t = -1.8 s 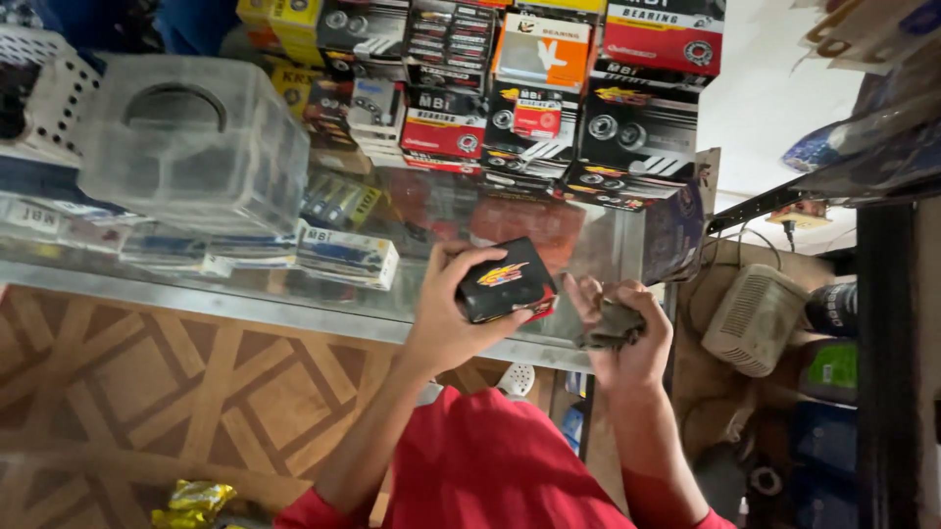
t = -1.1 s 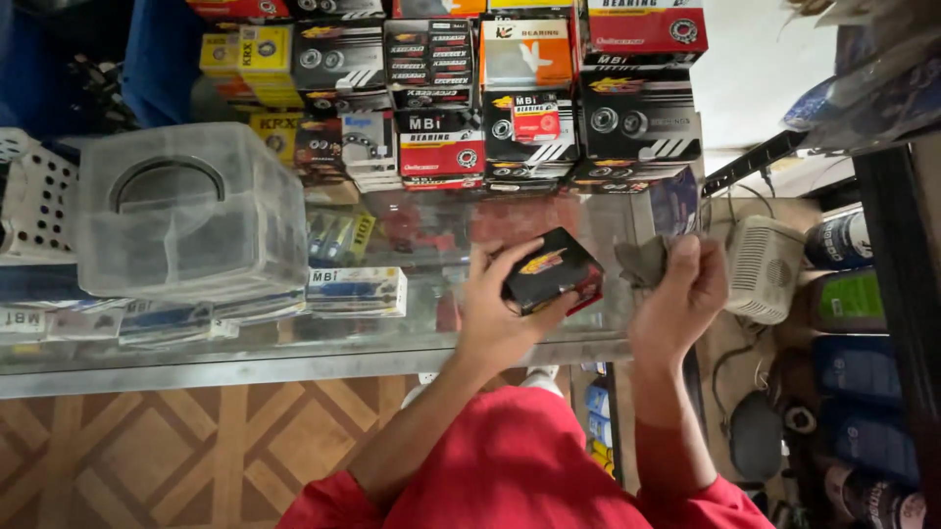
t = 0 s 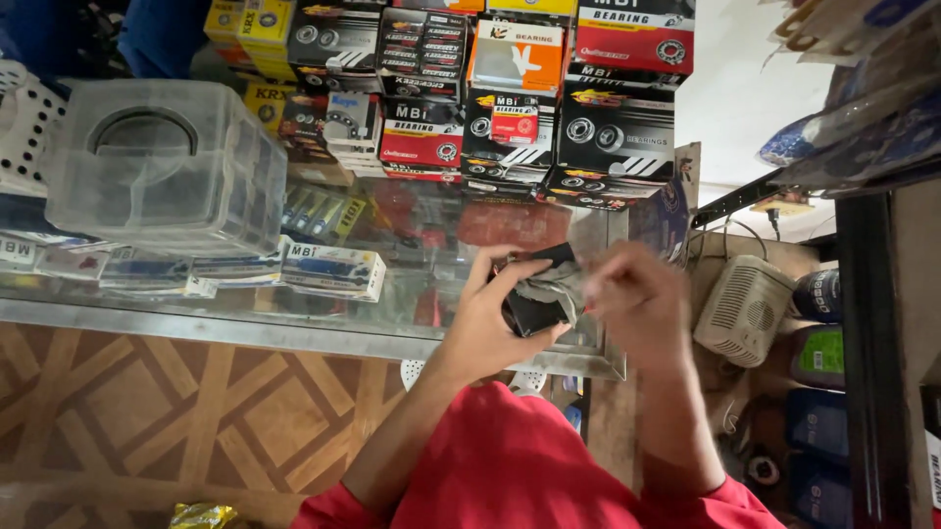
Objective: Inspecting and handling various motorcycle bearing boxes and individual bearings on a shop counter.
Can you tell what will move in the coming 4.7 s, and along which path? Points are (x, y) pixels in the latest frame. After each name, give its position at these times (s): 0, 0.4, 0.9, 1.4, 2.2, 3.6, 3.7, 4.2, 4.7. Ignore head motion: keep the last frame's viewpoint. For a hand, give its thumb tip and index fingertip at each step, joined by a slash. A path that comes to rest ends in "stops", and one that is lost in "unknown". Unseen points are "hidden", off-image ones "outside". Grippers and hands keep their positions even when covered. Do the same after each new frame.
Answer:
black bearing box with flame logo: (535, 294) (552, 283) (535, 305) (553, 299) (564, 275) (518, 285) (518, 283) (544, 302) (540, 295)
grey wiping cloth: (556, 285) (533, 310) (538, 250) (596, 251) (625, 290) (611, 328) (602, 338) (590, 349) (602, 321)
left hand: (560, 330)/(545, 266) (557, 330)/(556, 256) (562, 335)/(497, 219) (557, 346)/(501, 222) (604, 342)/(514, 232) (507, 312)/(489, 217) (507, 311)/(487, 213) (541, 358)/(547, 257) (526, 350)/(554, 246)
right hand: (603, 278)/(607, 277) (544, 325)/(533, 296) (546, 286)/(541, 263) (603, 274)/(598, 274) (550, 312)/(629, 280) (626, 282)/(626, 306) (614, 301)/(606, 322) (590, 310)/(591, 317) (607, 282)/(601, 290)

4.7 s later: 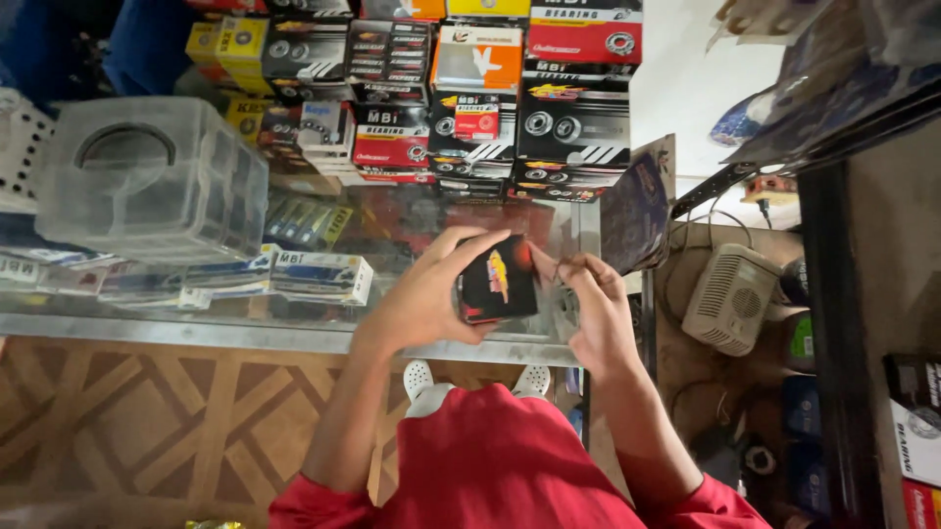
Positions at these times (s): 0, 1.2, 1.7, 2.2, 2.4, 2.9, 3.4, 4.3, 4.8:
black bearing box with flame logo: (497, 281) (508, 275) (500, 261) (460, 274) (477, 287) (495, 323) (462, 307) (484, 315) (473, 300)
grey wiping cloth: (566, 306) (552, 331) (526, 335) (558, 319) (552, 312) (532, 286) (525, 303) (535, 290) (541, 283)
left hand: (487, 336)/(507, 233) (506, 327)/(463, 189) (504, 285)/(473, 232) (462, 292)/(431, 243) (476, 307)/(453, 252) (499, 326)/(489, 285) (460, 304)/(452, 266) (482, 313)/(476, 277) (481, 308)/(457, 256)
right hand: (569, 267)/(563, 275) (554, 299)/(531, 222) (529, 307)/(539, 214) (576, 309)/(545, 215) (570, 297)/(532, 221) (525, 277)/(489, 227) (528, 314)/(528, 217) (516, 302)/(493, 221) (568, 325)/(526, 289)

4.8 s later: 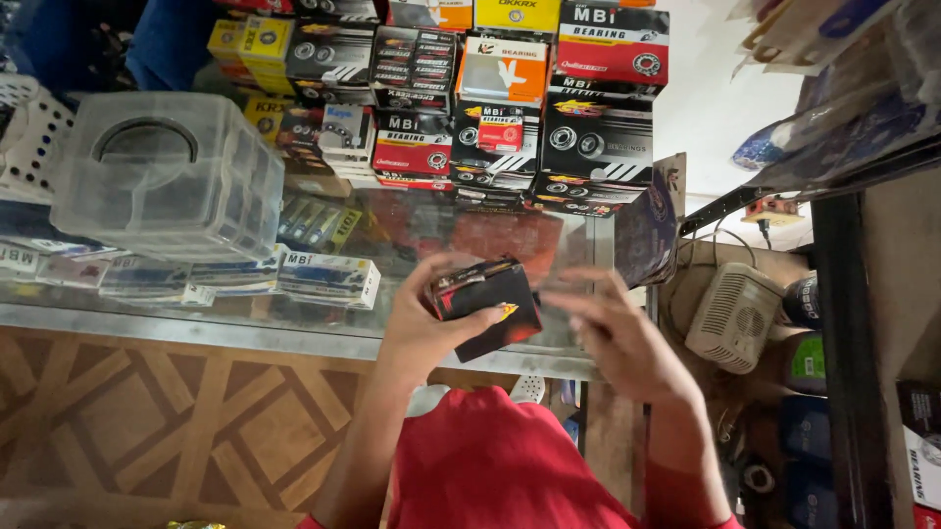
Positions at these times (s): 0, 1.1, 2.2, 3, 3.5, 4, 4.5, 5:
black bearing box with flame logo: (488, 307) (487, 298) (457, 280) (487, 287) (468, 276) (452, 276) (456, 280) (476, 281)
grey wiping cloth: (556, 291) (545, 266) (525, 269) (541, 281) (537, 291) (551, 269) (515, 257) (537, 274)
left hand: (497, 315)/(472, 263) (495, 303)/(473, 260) (439, 269)/(436, 273) (474, 306)/(466, 263) (458, 295)/(470, 270) (436, 291)/(458, 272) (453, 296)/(454, 264) (456, 288)/(481, 260)
right hand: (582, 333)/(542, 297) (529, 289)/(516, 256) (522, 294)/(521, 241) (525, 325)/(539, 275) (538, 331)/(534, 302) (569, 304)/(588, 221) (493, 362)/(510, 285) (510, 315)/(542, 264)

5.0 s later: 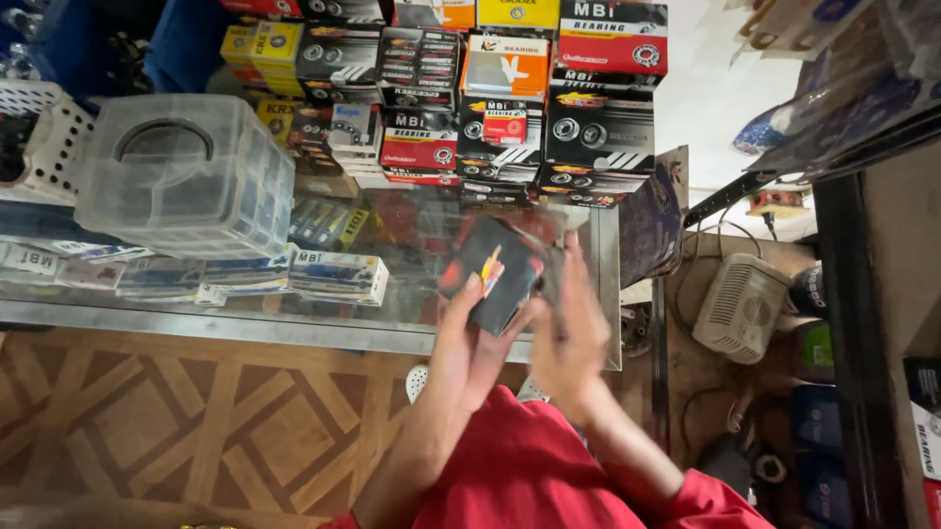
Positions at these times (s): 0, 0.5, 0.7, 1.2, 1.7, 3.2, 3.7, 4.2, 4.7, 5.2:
black bearing box with flame logo: (491, 272) (489, 260) (480, 264) (490, 271) (494, 271) (487, 279) (474, 271) (466, 269) (429, 268) (418, 272)
grey wiping cloth: (550, 264) (545, 285) (533, 301) (548, 286) (563, 286) (544, 270) (593, 309) (536, 279) stops
left hand: (472, 278)/(495, 253) (455, 270)/(484, 237) (432, 270)/(472, 235) (448, 273)/(482, 248) (453, 272)/(473, 249) (452, 274)/(456, 258) (445, 266)/(443, 255) (438, 267)/(436, 253) (397, 256)/(399, 239) (389, 262)/(394, 250)
right hand: (524, 305)/(555, 255) (521, 322)/(553, 258) (522, 321)/(539, 280) (531, 305)/(562, 248) (545, 303)/(549, 246) (545, 279)/(533, 251) (586, 293)/(598, 294) (497, 302)/(500, 255) (652, 255)/(665, 272) (767, 197)/(737, 219)

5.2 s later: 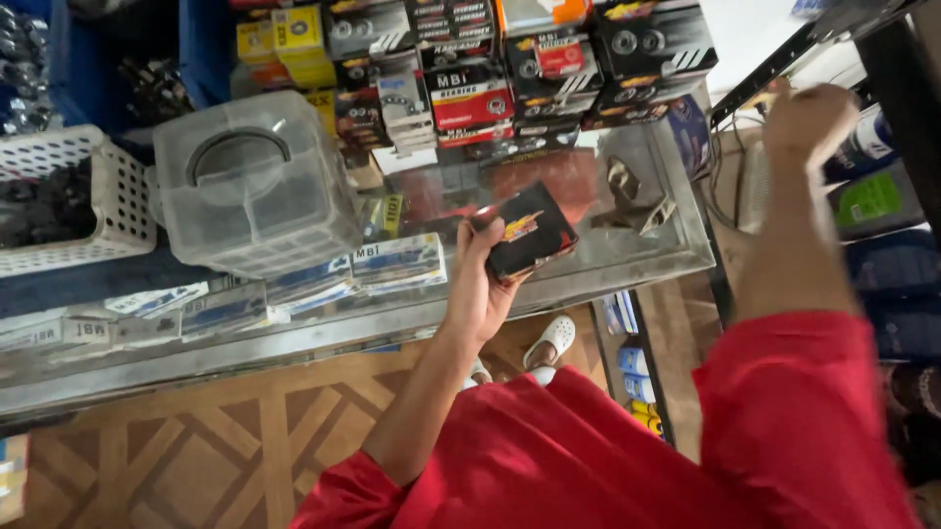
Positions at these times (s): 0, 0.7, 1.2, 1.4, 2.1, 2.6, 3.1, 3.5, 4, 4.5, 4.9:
black bearing box with flame logo: (522, 231) (540, 232) (608, 203) (634, 187) (576, 205) (556, 205) (551, 205) (559, 200) stops
left hand: (493, 227)/(487, 217) (497, 218)/(500, 206) (587, 209)/(573, 178) (634, 229)/(581, 168) (579, 252)/(535, 176) (563, 248)/(518, 177) (554, 250)/(508, 172) (552, 234)/(511, 147) (568, 239)/(522, 140) (481, 241)/(446, 180) (562, 227)/(504, 132)
right hand: (805, 82)/(774, 112) (709, 150)/(730, 168) (692, 240)/(629, 163) (694, 232)/(631, 163) (615, 239)/(580, 160) (598, 237)/(559, 168) (591, 243)/(556, 161) (589, 233)/(557, 156) stops

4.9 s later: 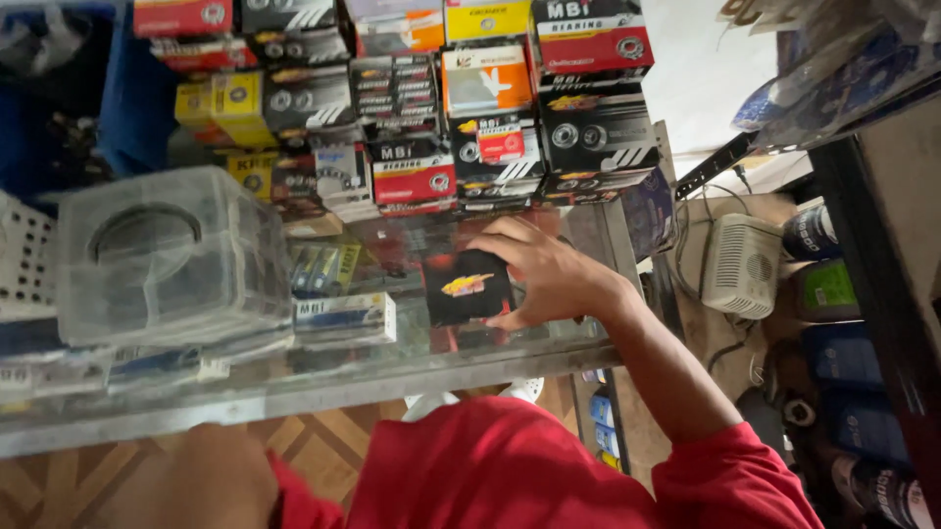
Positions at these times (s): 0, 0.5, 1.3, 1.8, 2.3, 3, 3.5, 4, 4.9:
black bearing box with flame logo: (468, 288) (472, 288) (456, 30) (449, 48) (398, 169) (379, 163) (376, 153) (394, 157) (392, 154)
left hand: (446, 336)/(385, 237) (469, 344)/(385, 234) (458, 97)/(422, 3) (451, 105)/(426, 21) (399, 222)/(361, 148) (386, 212)/(350, 140) (381, 196)/(355, 135) (399, 204)/(379, 151) (386, 195)/(352, 150)
right hand: (498, 325)/(470, 248) (501, 330)/(478, 245) (498, 88)/outside (494, 99)/(477, 23) (437, 207)/(379, 110) (421, 199)/(383, 119) (407, 188)/(400, 129) (433, 196)/(414, 141) (438, 194)/(429, 157)

